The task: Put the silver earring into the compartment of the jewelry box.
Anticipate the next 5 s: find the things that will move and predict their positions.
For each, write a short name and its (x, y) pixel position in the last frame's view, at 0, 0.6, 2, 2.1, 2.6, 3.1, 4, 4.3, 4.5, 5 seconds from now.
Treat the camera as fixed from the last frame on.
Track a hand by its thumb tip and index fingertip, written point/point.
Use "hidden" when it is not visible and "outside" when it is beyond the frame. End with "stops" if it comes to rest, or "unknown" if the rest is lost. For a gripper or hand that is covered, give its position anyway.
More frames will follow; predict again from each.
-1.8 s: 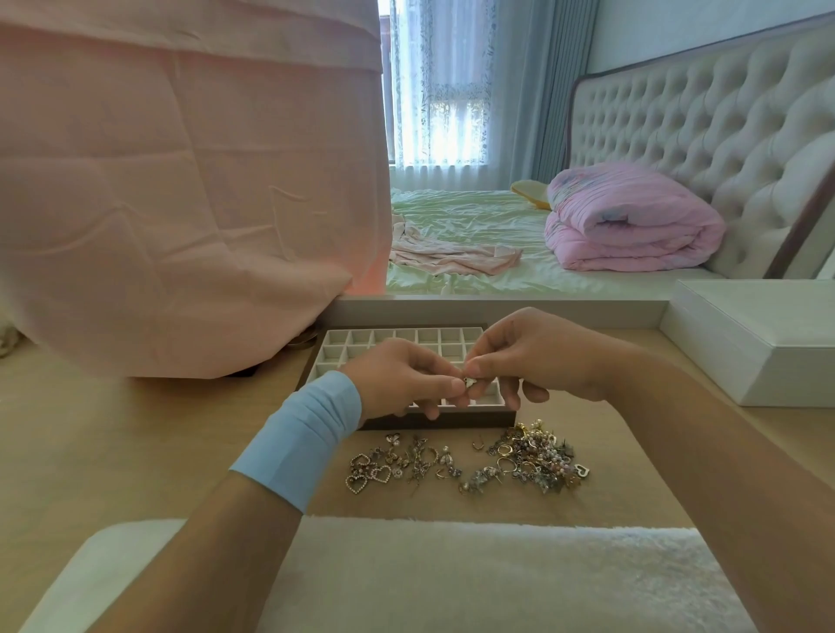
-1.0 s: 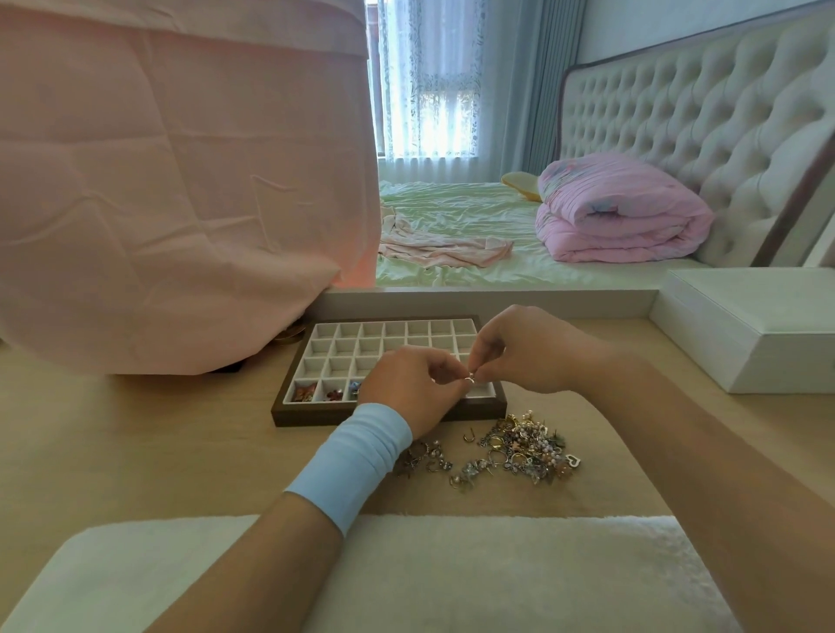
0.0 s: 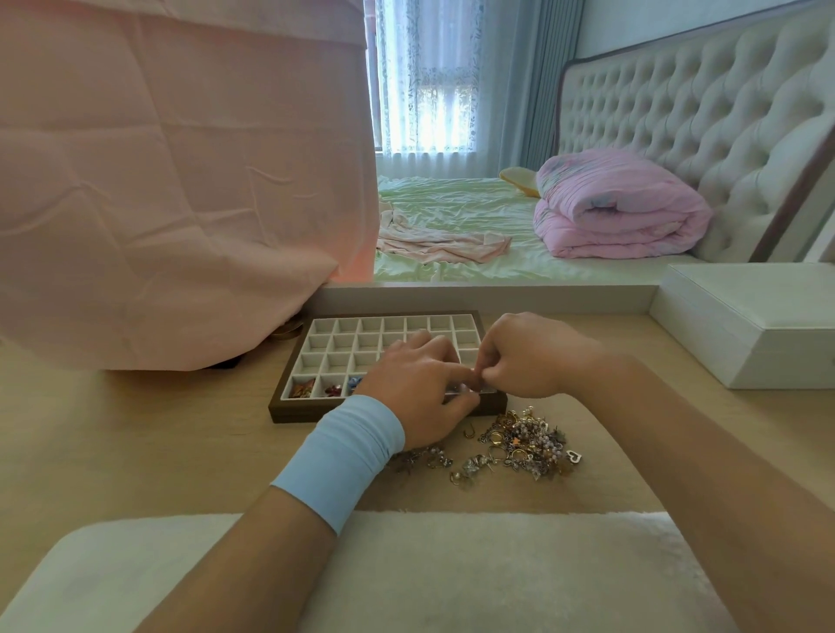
silver stud earring: (454, 475) (454, 475) (454, 475) (454, 475) (449, 443) (445, 412) (426, 343) hidden hidden hidden
left hand: (481, 387)/(487, 377) (451, 368)/(462, 376) (450, 380)/(455, 386) (444, 393)/(448, 396) (420, 451)/(425, 439) (429, 429)/(434, 405) (428, 345)/(427, 341) (357, 329)/(365, 327) (396, 342)/(405, 335) (451, 372)/(461, 347)
right hand: (483, 369)/(475, 385) (465, 382)/(471, 385) (468, 382)/(468, 385) (464, 378)/(468, 377) (435, 463)/(443, 449) (442, 405)/(451, 414) (426, 336)/(426, 349) (441, 334)/(444, 347) (460, 332)/(461, 342) (457, 351)/(463, 357)

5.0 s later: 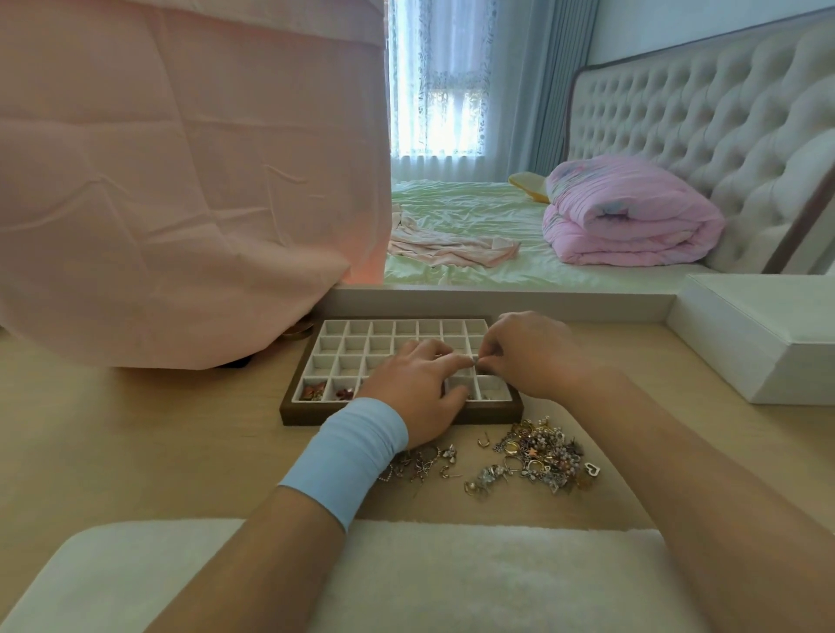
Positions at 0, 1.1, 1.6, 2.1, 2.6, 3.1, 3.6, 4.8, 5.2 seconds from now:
thin hook earring: (484, 441) (484, 441) (478, 435) (472, 428) (450, 347) (451, 354) hidden hidden hidden
small pearl earring: (445, 474) (445, 474) (445, 474) (445, 474) (445, 474) (445, 474) (445, 474) (448, 383) (447, 348)
left hand: (467, 378)/(476, 353) (466, 372)/(476, 355) (471, 415)/(477, 417) (472, 419)/(477, 416) (449, 352)/(453, 358) (438, 357)/(448, 347) (443, 365)/(453, 358) (435, 382)/(444, 386) (445, 347)/(443, 353)
right hand: (471, 357)/(477, 363) (475, 359)/(483, 361) (484, 443)/(479, 431) (483, 430)/(488, 436) (453, 349)/(454, 358) (450, 351)/(451, 360) (443, 348)/(461, 355) (448, 386)/(455, 394) (446, 345)/(445, 352)

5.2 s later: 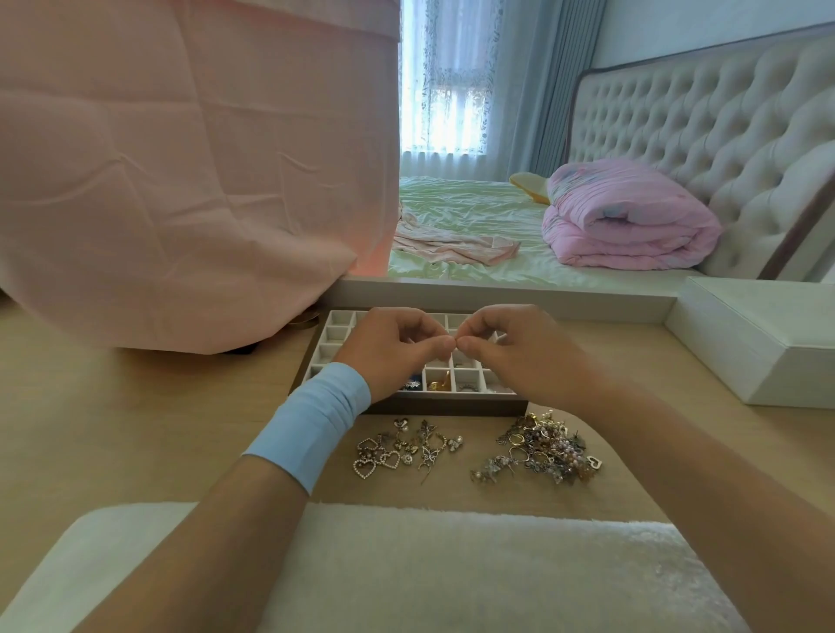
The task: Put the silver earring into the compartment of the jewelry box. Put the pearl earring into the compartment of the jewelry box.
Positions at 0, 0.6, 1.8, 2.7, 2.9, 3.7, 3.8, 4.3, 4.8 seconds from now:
silver crystal earring: (496, 466) (496, 466) (489, 466) (485, 412) (482, 402) (471, 373) (475, 359) (493, 373) (498, 374)
left hand: (454, 339)/(452, 345) (442, 350)/(451, 342) (470, 414)/(477, 423) (477, 435)/(476, 416) (467, 414)/(475, 385) (466, 373)/(469, 365) (473, 358)/(475, 352) (497, 363)/(496, 365) (494, 353)/(500, 359)
right hand: (455, 337)/(453, 344) (463, 350)/(464, 357) (496, 471)/(484, 458) (487, 404)/(490, 416) (485, 392)/(480, 403) (476, 381)/(466, 373) (482, 365)/(474, 358) (491, 363)/(491, 369) (494, 364)/(495, 370)

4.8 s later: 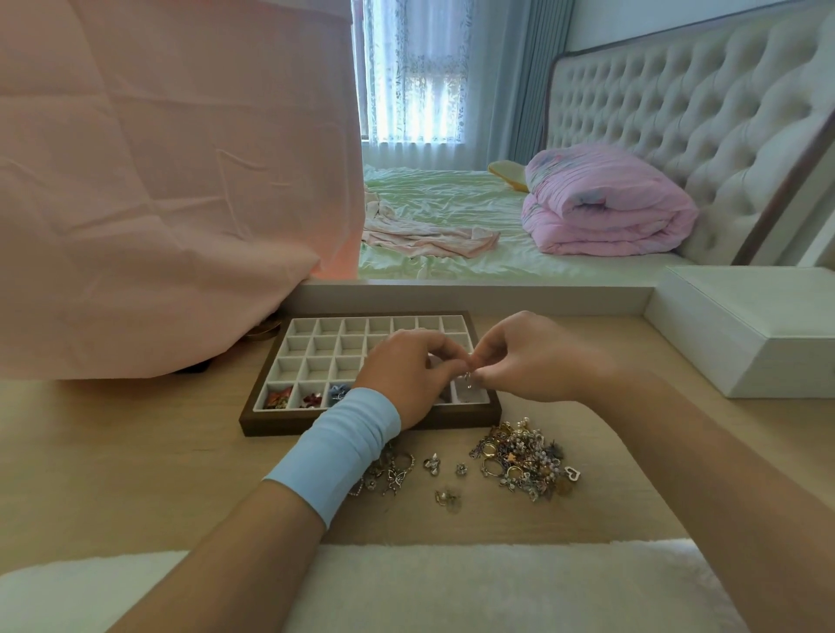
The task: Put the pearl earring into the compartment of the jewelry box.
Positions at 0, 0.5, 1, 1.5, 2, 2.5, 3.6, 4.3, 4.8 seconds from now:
silver heart-shaped earring: (476, 450) (476, 450) (476, 450) (476, 450) (467, 433) (458, 415) (407, 364) (407, 366) hidden
left hand: (464, 360)/(471, 365) (459, 357)/(459, 364) (449, 369)/(466, 376) (450, 379)/(465, 377) (482, 459)/(483, 446) (459, 424)/(455, 410) (388, 349)/(405, 358) (396, 363)/(410, 367) (414, 375)/(429, 379)
right hand: (464, 371)/(466, 378) (461, 381)/(465, 383) (483, 365)/(467, 382) (480, 371)/(469, 387) (483, 465)/(473, 457) (462, 424)/(462, 427) (407, 346)/(402, 356) (406, 346)/(404, 359) (441, 438)/(428, 436)

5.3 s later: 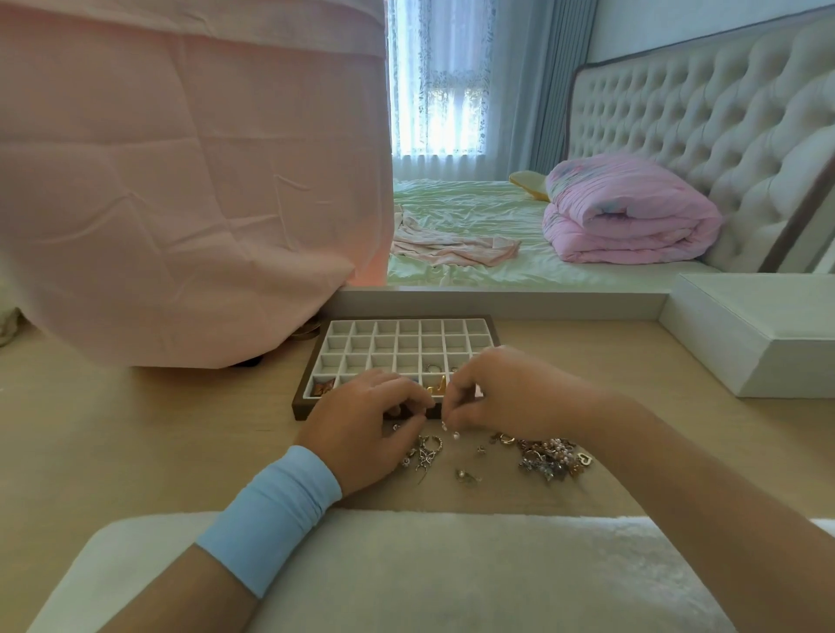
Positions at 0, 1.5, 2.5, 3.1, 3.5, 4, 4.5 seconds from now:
pearl cluster earring: (450, 428) (408, 356) (401, 366) stops
gold and pearl stud earring: (466, 475) (466, 475) (466, 475) (466, 475) (460, 478) (427, 410) (396, 355)
left hand: (421, 420)/(429, 408) (405, 356)/(407, 353) (395, 353)/(399, 354) (428, 357)/(434, 358) (422, 419)/(434, 418) (430, 424)/(426, 399) (393, 351)/(393, 347)
right hand: (446, 419)/(446, 422) (407, 349)/(409, 350) (393, 348)/(407, 348) (440, 420)/(435, 424) (456, 483)/(447, 472) (431, 415)/(430, 407) (398, 347)/(390, 343)

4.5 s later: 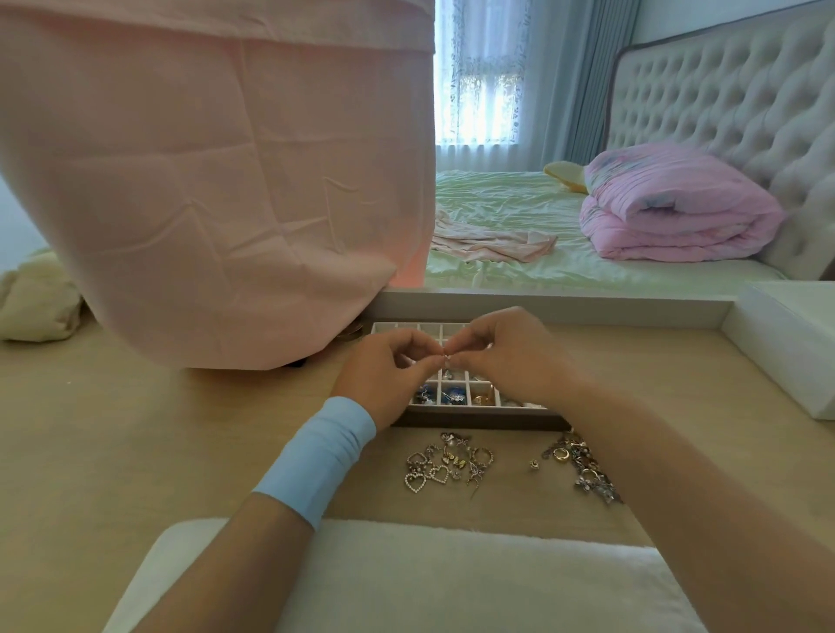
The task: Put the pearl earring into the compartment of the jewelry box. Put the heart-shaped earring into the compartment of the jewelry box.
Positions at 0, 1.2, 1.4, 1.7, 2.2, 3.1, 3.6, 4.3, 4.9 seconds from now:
gold and pearl stud earring: (446, 364) hidden hidden (425, 375) stops
small silver flower earring: (475, 471) (475, 471) (475, 471) (475, 472) (452, 441) (410, 356) (390, 369) (397, 373) (397, 373)
thin wire hook earring: (475, 487) (475, 487) (475, 487) (475, 487) (475, 487) (475, 487) (475, 487) (475, 487) (472, 427)
left hand: (443, 360)/(443, 356) (421, 365)/(428, 359) (443, 390)/(449, 390) (465, 459)/(468, 451) (451, 445)/(455, 434) (375, 357)/(381, 337) (380, 372)/(391, 360) (434, 423)/(439, 427) (457, 461)/(465, 459)
right hand: (447, 356)/(440, 352) (443, 371)/(434, 377) (476, 438)/(461, 441) (481, 464)/(463, 464) (455, 433)/(451, 438) (408, 347)/(407, 355) (389, 357)/(397, 361) (460, 431)/(455, 433) (466, 478)/(458, 480)

